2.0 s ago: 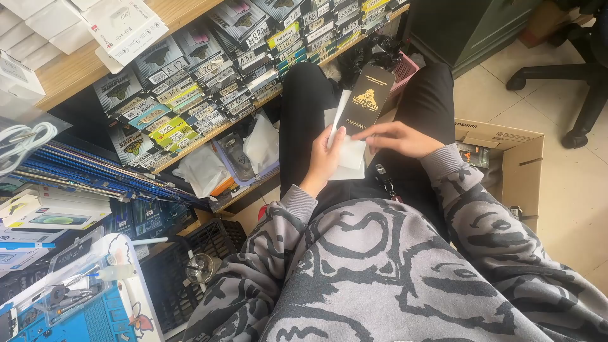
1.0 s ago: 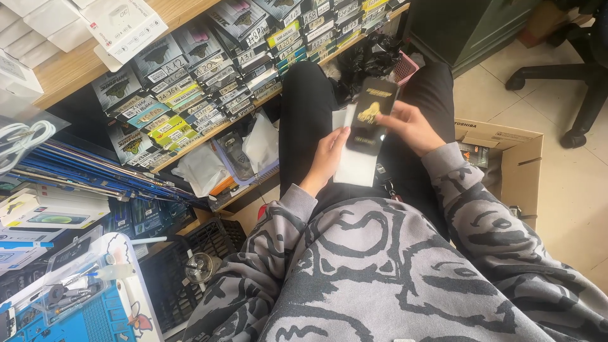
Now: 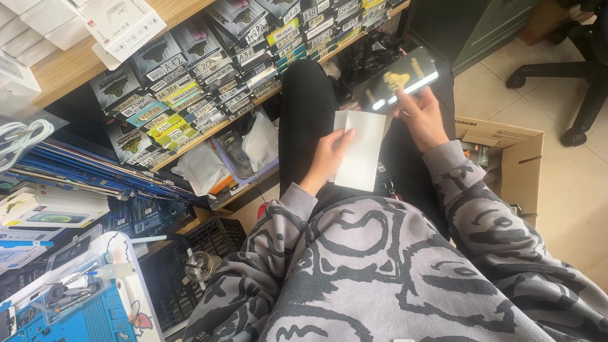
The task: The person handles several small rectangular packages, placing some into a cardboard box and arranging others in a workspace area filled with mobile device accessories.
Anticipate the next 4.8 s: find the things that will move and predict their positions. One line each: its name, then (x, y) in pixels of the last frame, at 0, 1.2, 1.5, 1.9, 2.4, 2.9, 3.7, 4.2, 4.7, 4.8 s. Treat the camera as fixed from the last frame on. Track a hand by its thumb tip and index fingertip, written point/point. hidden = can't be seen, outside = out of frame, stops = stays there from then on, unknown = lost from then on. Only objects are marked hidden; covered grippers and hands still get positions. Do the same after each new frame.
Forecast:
black screen protector with gold logo: (395, 81) (374, 108) (372, 106) (368, 106) hidden hidden hidden hidden hidden hidden
white paper sleeve: (360, 150) (360, 154) (360, 154) (358, 154) (358, 153) (382, 135) (486, 208) (478, 212) hidden hidden
white paper sleeve: (339, 122) (341, 123) (341, 122) (339, 122) (344, 134) (348, 146) (357, 144) (358, 145) (351, 145) (350, 145)
left hand: (355, 129)/(359, 132) (356, 133)/(361, 133) (356, 132)/(360, 132) (354, 132)/(360, 132) (351, 129)/(352, 129) (343, 125)/(357, 128) (352, 129)/(367, 132) (355, 132)/(368, 132) (353, 140)/(357, 126) (358, 141)/(355, 124)
right hand: (399, 90)/(401, 86) (377, 112)/(372, 115) (380, 115)/(384, 84) (377, 118)/(375, 94) (374, 122)/(365, 111) (398, 107)/(392, 97) (498, 206)/(501, 195) (465, 220)/(469, 214) (471, 135)/(479, 126) (444, 104)/(444, 95)

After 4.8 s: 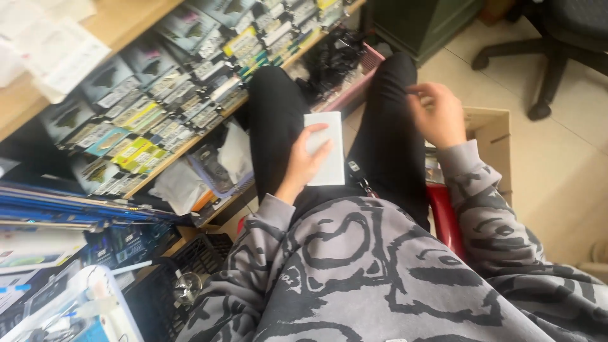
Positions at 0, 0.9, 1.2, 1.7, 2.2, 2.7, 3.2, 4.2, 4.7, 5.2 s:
black screen protector with gold logo: hidden hidden (347, 104) (344, 96) (365, 84) (338, 112) (323, 106) (331, 107) (335, 113) (329, 106)
left hand: (331, 144)/(326, 127) (341, 157)/(328, 141) (342, 154)/(335, 160) (333, 143)/(331, 156) (320, 134)/(325, 143) (326, 137)/(327, 149) (314, 132)/(320, 140) (321, 135)/(326, 143) (325, 136)/(328, 146) (320, 134)/(323, 143)
right hand: (411, 97)/(410, 88) (330, 117)/(332, 126) (347, 93)/(345, 97) (349, 88)/(346, 94) (382, 75)/(377, 83) (348, 96)/(355, 75) (322, 138)/(308, 128) (326, 141)/(311, 130) (336, 105)/(338, 72) (329, 127)/(316, 112)

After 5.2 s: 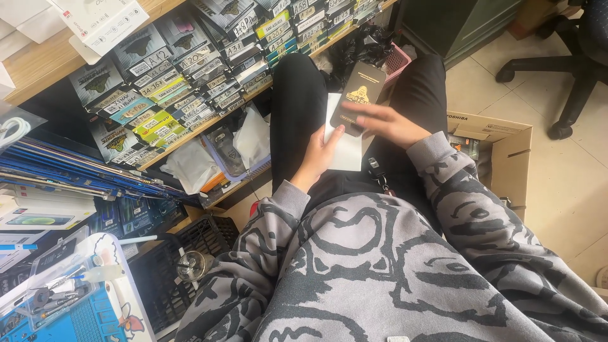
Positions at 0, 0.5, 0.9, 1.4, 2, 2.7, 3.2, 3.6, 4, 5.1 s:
black screen protector with gold logo: (358, 98) (354, 98) (345, 91) (359, 99) (345, 92) (359, 101) (360, 99) (367, 107) (361, 101) (360, 100)
right hand: (356, 119)/(344, 103) (361, 109)/(354, 85) (355, 130)/(341, 127) (376, 93)/(381, 64) (353, 135)/(336, 125) (368, 100)/(367, 71) (356, 119)/(343, 105) (372, 96)/(375, 65) (353, 135)/(338, 113) (354, 134)/(338, 121)

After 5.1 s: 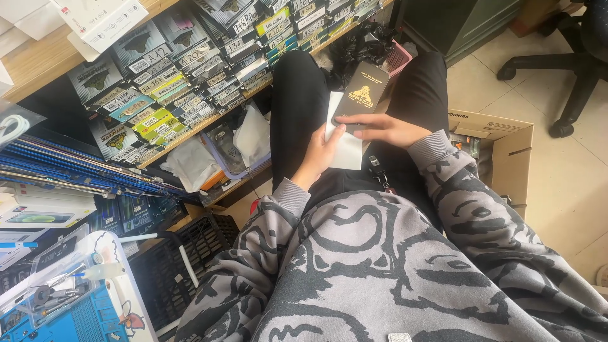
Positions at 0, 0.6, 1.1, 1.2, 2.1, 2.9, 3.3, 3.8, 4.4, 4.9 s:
black screen protector with gold logo: (361, 98) (359, 99) (357, 96) (361, 99) (366, 98) (358, 95) (356, 96) (350, 91) (364, 101) (364, 99)
right hand: (355, 132)/(339, 119) (364, 108)/(358, 80) (361, 113)/(349, 100) (365, 104)/(359, 80) (363, 108)/(354, 91) (355, 127)/(341, 114) (365, 107)/(367, 72) (359, 128)/(344, 125) (370, 97)/(372, 66) (357, 125)/(342, 109)

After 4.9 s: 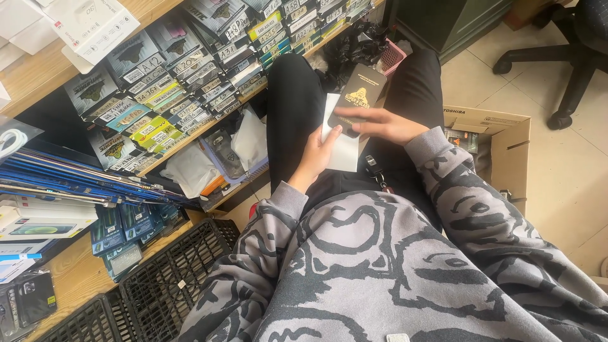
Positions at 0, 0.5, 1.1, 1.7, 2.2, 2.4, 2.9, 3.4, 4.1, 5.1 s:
black screen protector with gold logo: (357, 100) (355, 101) (357, 102) (354, 97) (382, 71) (385, 67) (369, 78) (363, 90) (358, 93) (353, 95)
right hand: (351, 125)/(336, 110) (353, 116)/(346, 87) (357, 107)/(348, 85) (359, 99)/(353, 97) (387, 78)/(387, 82) (386, 75)/(385, 72) (372, 86)/(370, 84) (365, 98)/(363, 99) (367, 99)/(368, 69) (362, 104)/(357, 82)

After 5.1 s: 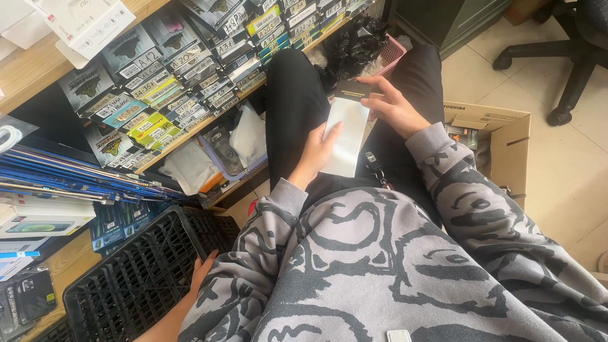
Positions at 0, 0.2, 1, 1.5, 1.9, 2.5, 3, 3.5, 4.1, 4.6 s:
white paper sleeve: (345, 138) (344, 137) (346, 127) (350, 121) (427, 77) (480, 180) (466, 196) (462, 196) stops
left hand: (345, 121)/(349, 134) (344, 122)/(349, 134) (344, 120)/(349, 130) (341, 119)/(346, 124) (354, 127)/(361, 126) (356, 133)/(363, 129) (358, 134)/(364, 130) (359, 134)/(367, 133) stops
right hand: (362, 99)/(357, 78) (362, 100)/(356, 77) (365, 97)/(363, 77) (363, 100)/(361, 86) (459, 65)/(460, 56) (498, 180)/(504, 174) (479, 205)/(482, 201) (471, 200)/(472, 196) (472, 204)/(480, 197) (465, 210)/(476, 185)

